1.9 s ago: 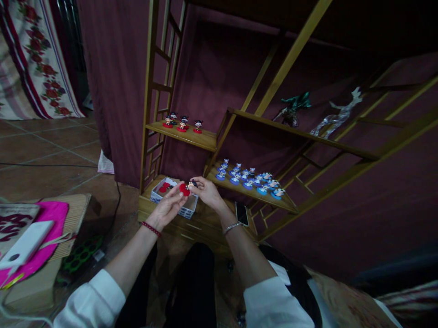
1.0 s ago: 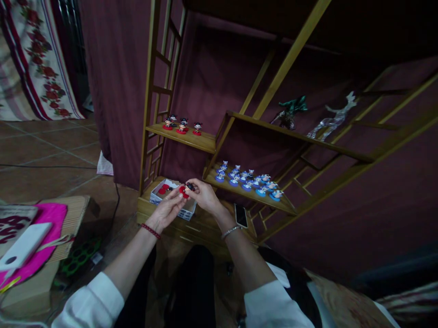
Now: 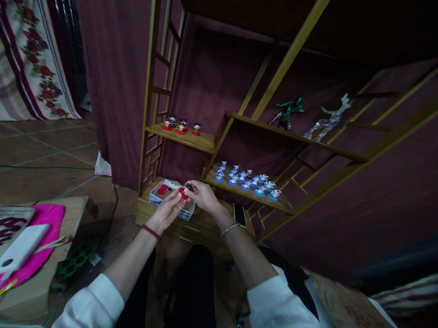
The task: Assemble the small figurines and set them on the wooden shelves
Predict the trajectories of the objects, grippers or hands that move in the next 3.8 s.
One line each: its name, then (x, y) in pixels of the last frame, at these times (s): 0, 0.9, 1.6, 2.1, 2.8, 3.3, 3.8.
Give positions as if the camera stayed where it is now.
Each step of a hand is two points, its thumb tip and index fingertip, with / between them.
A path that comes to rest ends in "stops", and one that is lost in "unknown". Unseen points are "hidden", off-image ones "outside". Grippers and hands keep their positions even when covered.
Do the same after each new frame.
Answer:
black-haired figurine on a red base: (186, 190) (184, 189) (188, 187) (184, 178) (188, 178) (191, 172) (192, 157)
left hand: (182, 195)/(184, 190) (181, 195)/(181, 188) (186, 192)/(186, 184) (182, 184)/(182, 175) (186, 184)/(186, 174) (188, 178)/(190, 168) (188, 165)/(188, 160)
right hand: (186, 192)/(184, 186) (184, 190)/(182, 184) (189, 188)/(186, 178) (185, 182)/(185, 172) (187, 184)/(188, 173) (188, 180)/(189, 169) (188, 165)/(190, 156)

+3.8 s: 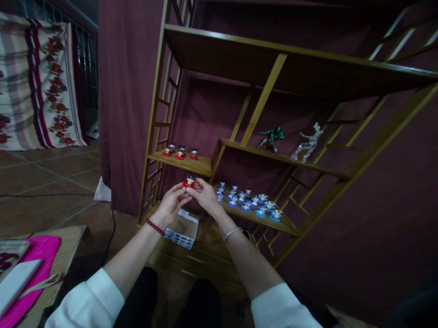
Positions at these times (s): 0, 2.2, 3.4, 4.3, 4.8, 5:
black-haired figurine on a red base: (190, 182) (191, 158) stops
left hand: (186, 190)/(186, 185) (185, 160)/(185, 160) (185, 160)/(184, 162) (179, 164)/(179, 160) (178, 168)/(179, 160) (175, 177)/(176, 161)
right hand: (186, 190)/(188, 181) (188, 160)/(192, 156) (187, 160)/(192, 156) (188, 160)/(192, 157) (192, 157)/(197, 154) (194, 163)/(194, 158)

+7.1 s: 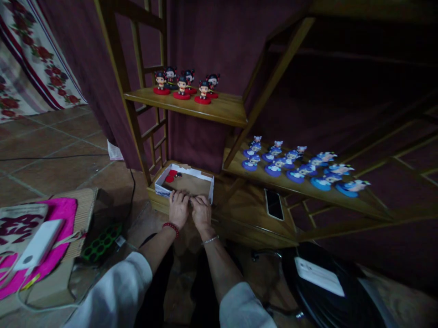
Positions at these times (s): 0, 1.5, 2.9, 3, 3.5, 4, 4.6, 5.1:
left hand: (187, 203)/(191, 199) (187, 221)/(186, 218) (184, 215)/(186, 205) (185, 213)/(186, 204) (186, 209)/(188, 196) (186, 210)/(186, 194) (199, 209)/(198, 199) (198, 209)/(199, 197)
right hand: (194, 203)/(188, 201) (193, 222)/(188, 218) (190, 212)/(185, 208) (190, 211)/(185, 207) (194, 202)/(189, 199) (202, 214)/(198, 204) (208, 223)/(201, 214) (211, 239)/(204, 230)

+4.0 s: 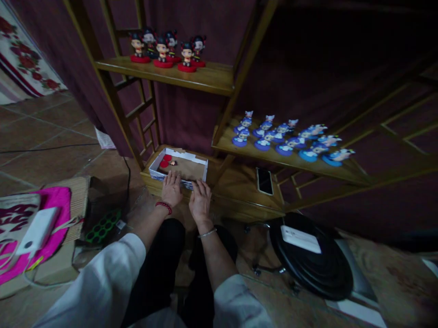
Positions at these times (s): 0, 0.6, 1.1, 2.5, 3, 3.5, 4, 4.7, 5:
left hand: (179, 189)/(179, 175) (191, 188)/(191, 179) (191, 188)/(192, 177) (190, 185)/(191, 175) (189, 182)/(190, 180) (192, 183)/(193, 180) (190, 185)/(193, 178) (189, 185)/(194, 176) (193, 185)/(196, 175)
right hand: (194, 192)/(190, 183) (200, 200)/(194, 192) (203, 214)/(197, 206) (202, 203)/(197, 197) (199, 193)/(201, 183) (199, 196)/(201, 182) (202, 194)/(205, 183) (212, 199)/(209, 192) (210, 202)/(207, 194)

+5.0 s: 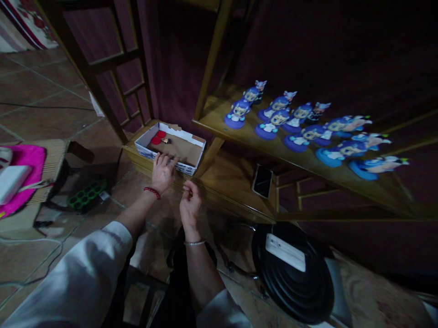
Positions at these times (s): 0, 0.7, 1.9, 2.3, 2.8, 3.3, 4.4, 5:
left hand: (173, 169)/(180, 158) (172, 171)/(173, 156) (171, 171)/(173, 157) (169, 167)/(172, 160) (170, 167)/(170, 166) (163, 167)/(168, 160) (166, 178)/(174, 166) (167, 173)/(174, 166)
right hand: (189, 192)/(187, 182) (187, 196)/(185, 187) (198, 192)/(196, 183) (202, 195)/(201, 186) (192, 190)/(191, 182) (193, 190)/(192, 183) (202, 209)/(199, 200) (207, 215)/(203, 207)

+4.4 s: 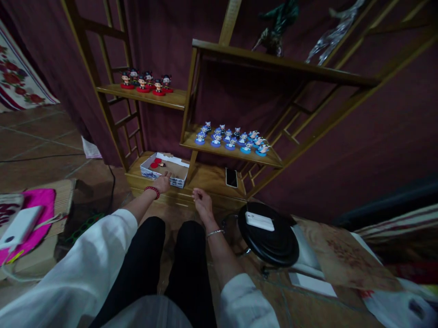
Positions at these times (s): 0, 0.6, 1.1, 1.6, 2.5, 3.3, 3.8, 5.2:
left hand: (169, 183)/(172, 175) (168, 181)/(171, 177) (170, 175)/(170, 176) (167, 174)/(169, 173) (156, 180)/(160, 175) (162, 178)/(165, 173) (165, 176)/(166, 176) unknown
right hand: (196, 193)/(193, 190) (200, 199)/(197, 195) (201, 198)/(198, 194) (198, 187)/(196, 182) (190, 190)/(186, 187) (192, 187)/(188, 185) (179, 178)/(175, 173) (174, 175)/(170, 172)

